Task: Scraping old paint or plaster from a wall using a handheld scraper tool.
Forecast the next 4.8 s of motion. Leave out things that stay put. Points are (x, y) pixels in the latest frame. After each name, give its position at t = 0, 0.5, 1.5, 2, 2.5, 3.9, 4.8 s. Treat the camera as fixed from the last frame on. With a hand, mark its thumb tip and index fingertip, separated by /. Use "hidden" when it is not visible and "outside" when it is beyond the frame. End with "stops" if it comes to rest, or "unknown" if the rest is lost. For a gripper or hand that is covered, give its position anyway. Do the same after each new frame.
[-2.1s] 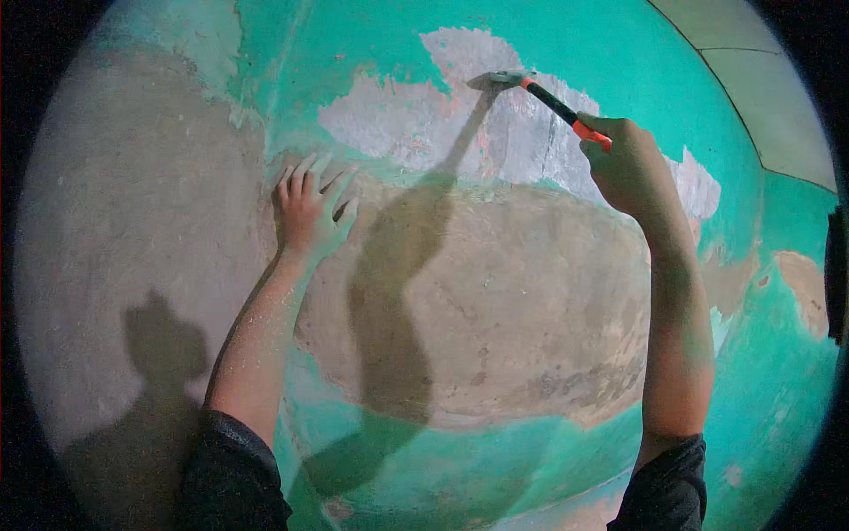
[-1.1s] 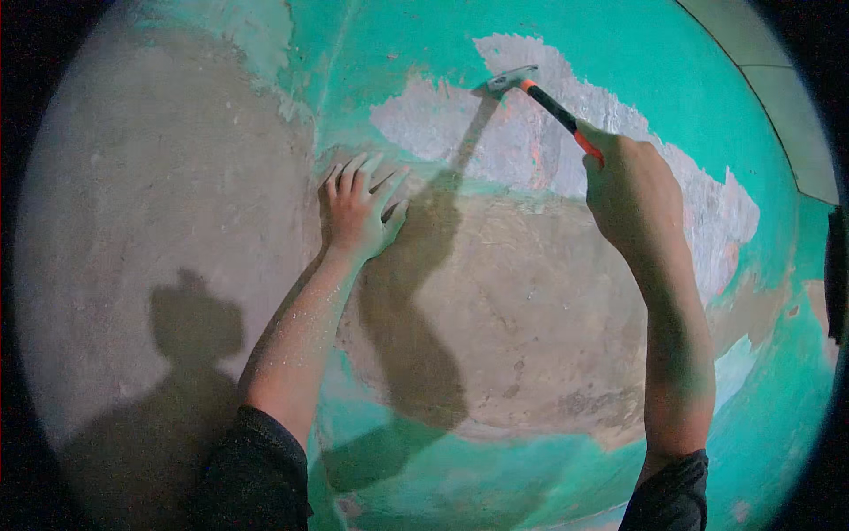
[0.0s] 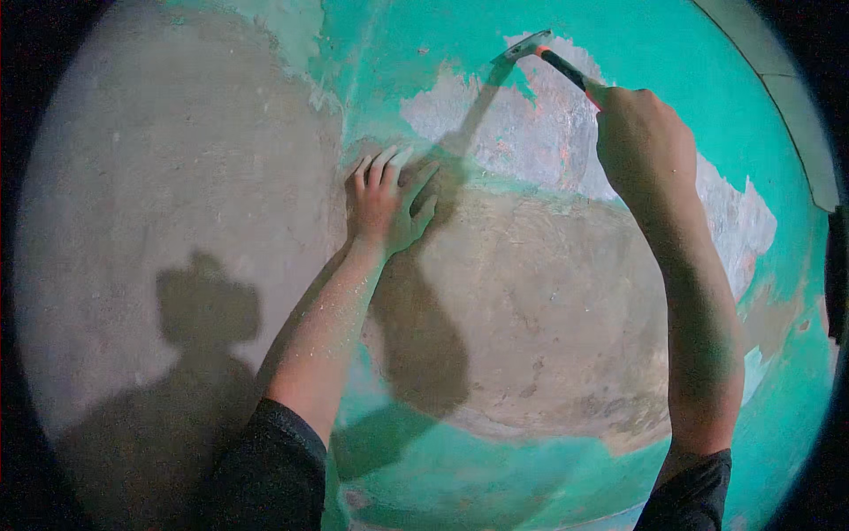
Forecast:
orange and black paint scraper: (576, 77) (568, 66) (573, 72) (576, 79) (603, 122) (480, 125) (496, 159)
left hand: (428, 196)/(436, 160) (403, 185)/(407, 157) (427, 194)/(433, 161) (428, 194)/(431, 163) (428, 192)/(434, 159) (433, 195)/(437, 158) (429, 194)/(432, 167)
right hand: (613, 117)/(607, 113) (605, 103)/(593, 87) (609, 110)/(586, 80) (611, 123)/(594, 94) (644, 169)/(628, 150) (518, 171)/(530, 177) (550, 214)/(525, 172)

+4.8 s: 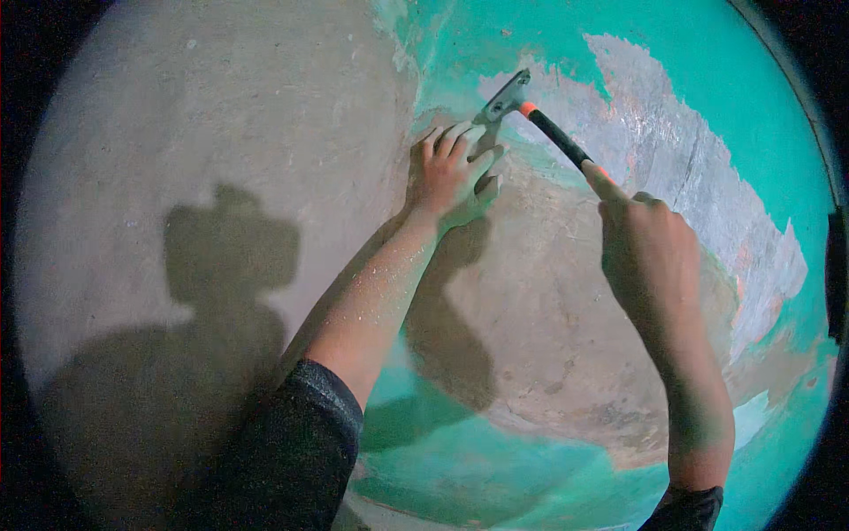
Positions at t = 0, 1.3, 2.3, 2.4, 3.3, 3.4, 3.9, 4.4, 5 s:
orange and black paint scraper: (574, 153) (610, 171) (579, 148) (589, 157) (579, 153) (568, 144) (553, 127) stops
left hand: (494, 175)/(501, 149) (468, 208)/(476, 167) stops
right hand: (618, 216)/(599, 171) (653, 222)/(636, 188) (624, 206)/(605, 169) (636, 207)/(614, 167) (619, 209)/(600, 173) (617, 200)/(597, 169) (599, 182)/(583, 157) (600, 182)/(586, 169) (595, 162)/(586, 158)

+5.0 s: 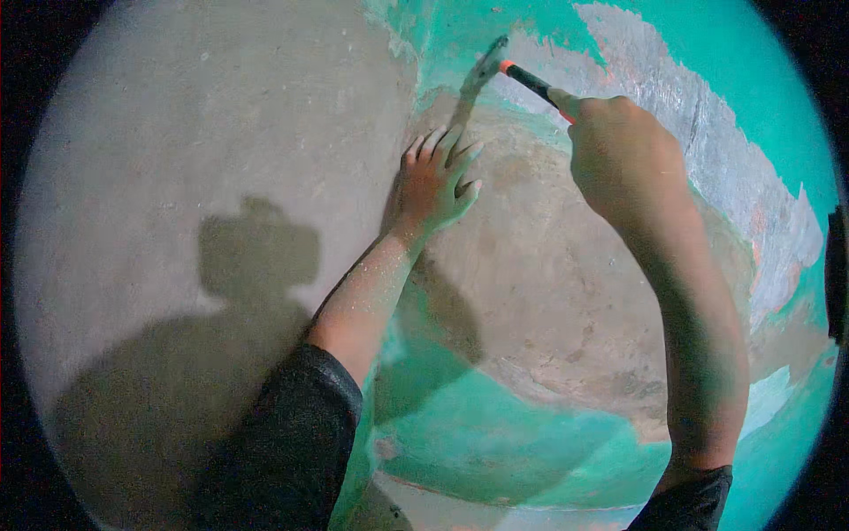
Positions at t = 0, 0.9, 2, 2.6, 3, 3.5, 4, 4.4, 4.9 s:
orange and black paint scraper: (544, 90) (538, 85) (538, 94) (553, 118) (537, 126) (534, 137) (531, 124) (533, 133) (523, 145)
left hand: (477, 183)/(481, 144) (479, 186)/(483, 145) (474, 162)/(467, 132) (497, 95)/(494, 78) (471, 87)/(471, 74) (475, 88)/(475, 77) (476, 74)/(474, 65) (480, 82)/(480, 70) (483, 105)/(481, 77)
right hand: (588, 126)/(581, 123) (586, 135)/(563, 103) (582, 146)/(556, 112) (604, 177)/(579, 134) (584, 193)/(572, 146) (581, 193)/(564, 161) (568, 185)/(558, 147) (564, 191)/(558, 150) (544, 209)/(544, 174)

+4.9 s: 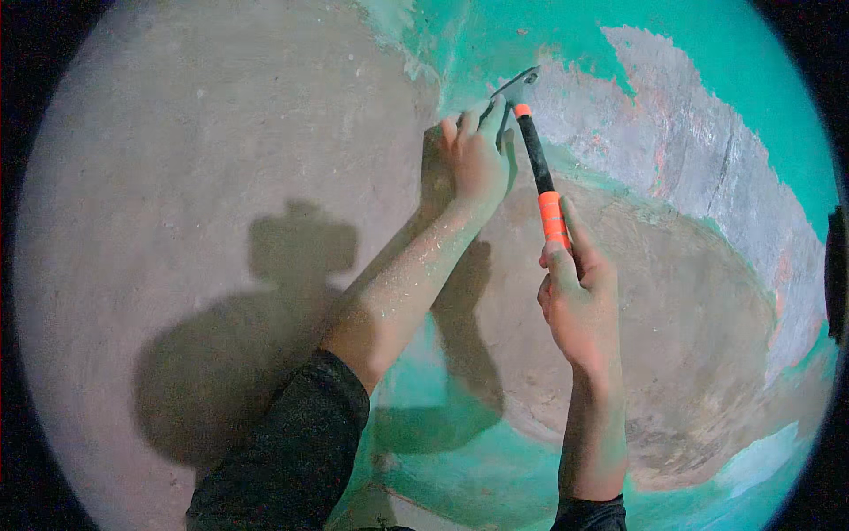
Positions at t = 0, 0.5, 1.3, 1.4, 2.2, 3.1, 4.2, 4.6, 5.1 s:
orange and black paint scraper: (543, 177) (550, 170) (558, 178) (554, 178) (557, 170) (557, 152) (564, 154) (583, 143) (588, 135)
left hand: (507, 131)/(506, 102) (521, 143)/(509, 95) (535, 149)/(515, 93) (535, 150)/(515, 95) (545, 151)/(514, 98) (545, 157)/(512, 92) (520, 136)/(521, 91) (530, 126)/(539, 88) (540, 139)/(535, 100)
right hand: (554, 248)/(560, 210) (555, 242)/(563, 202) (561, 249)/(569, 209) (561, 250)/(569, 210) (568, 238)/(573, 197) (572, 216)/(571, 178) (574, 220)/(577, 183) (602, 194)/(602, 165) (607, 188)/(611, 156)

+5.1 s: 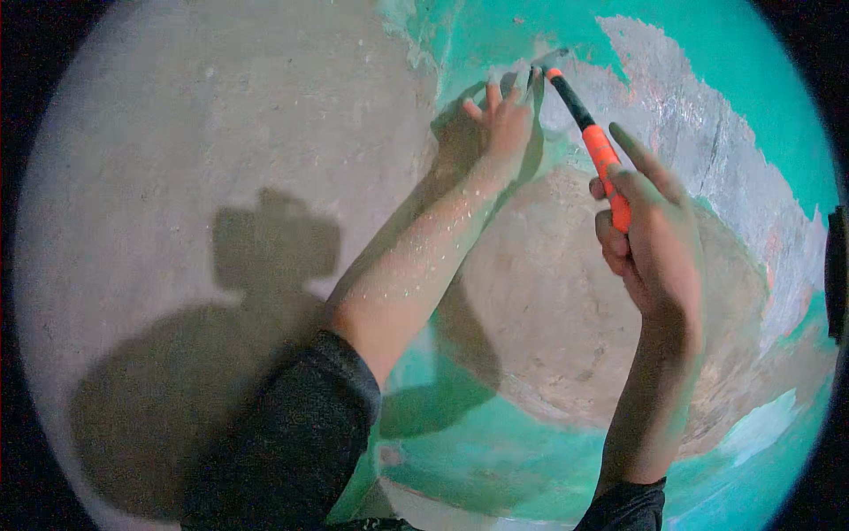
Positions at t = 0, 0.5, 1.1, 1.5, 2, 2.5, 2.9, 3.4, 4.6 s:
orange and black paint scraper: (582, 118) (584, 104) (573, 123) (555, 111) (562, 121) (558, 113) (540, 106) (528, 112) (564, 101)
left hand: (529, 123)/(523, 85) (525, 105)/(528, 101) (510, 122)/(513, 100) (499, 101)/(502, 83) (503, 117)/(507, 86) (509, 119)/(502, 87) (488, 105)/(485, 95) (471, 107)/(451, 84) (502, 96)/(499, 92)
right hand: (615, 171)/(612, 140) (618, 158)/(624, 120) (609, 172)/(623, 131) (580, 164)/(597, 123) (584, 164)/(604, 129) (590, 156)/(611, 122) (572, 149)/(589, 115) (557, 157)/(577, 121) (598, 153)/(612, 110)

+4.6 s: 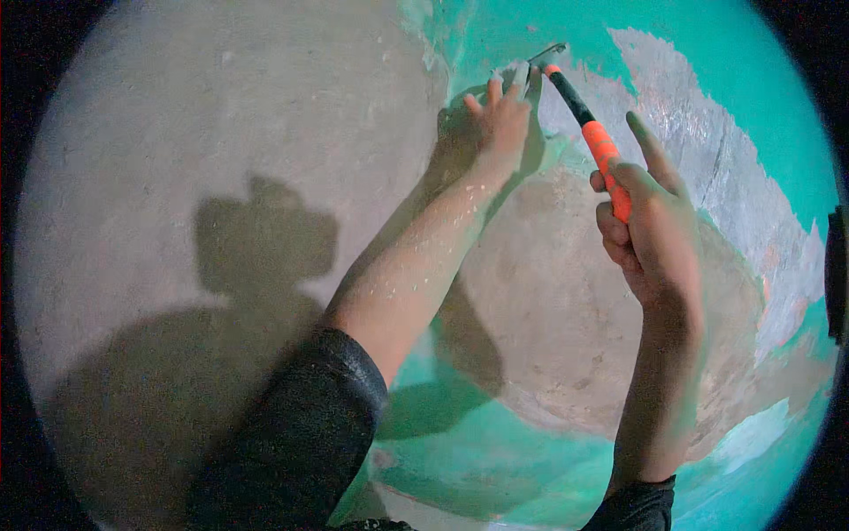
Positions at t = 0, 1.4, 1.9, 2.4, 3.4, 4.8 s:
orange and black paint scraper: (581, 114) (570, 114) (595, 130) (601, 112) (597, 109) (591, 100)
left hand: (518, 106)/(514, 101) (503, 112)/(502, 106) (529, 123)/(526, 115) (534, 116)/(534, 106) (536, 104)/(531, 103) (527, 90)/(528, 86)
right hand: (617, 169)/(630, 127) (605, 167)/(620, 128) (629, 188)/(644, 150) (647, 169)/(655, 133) (629, 158)/(645, 125) (627, 150)/(647, 120)

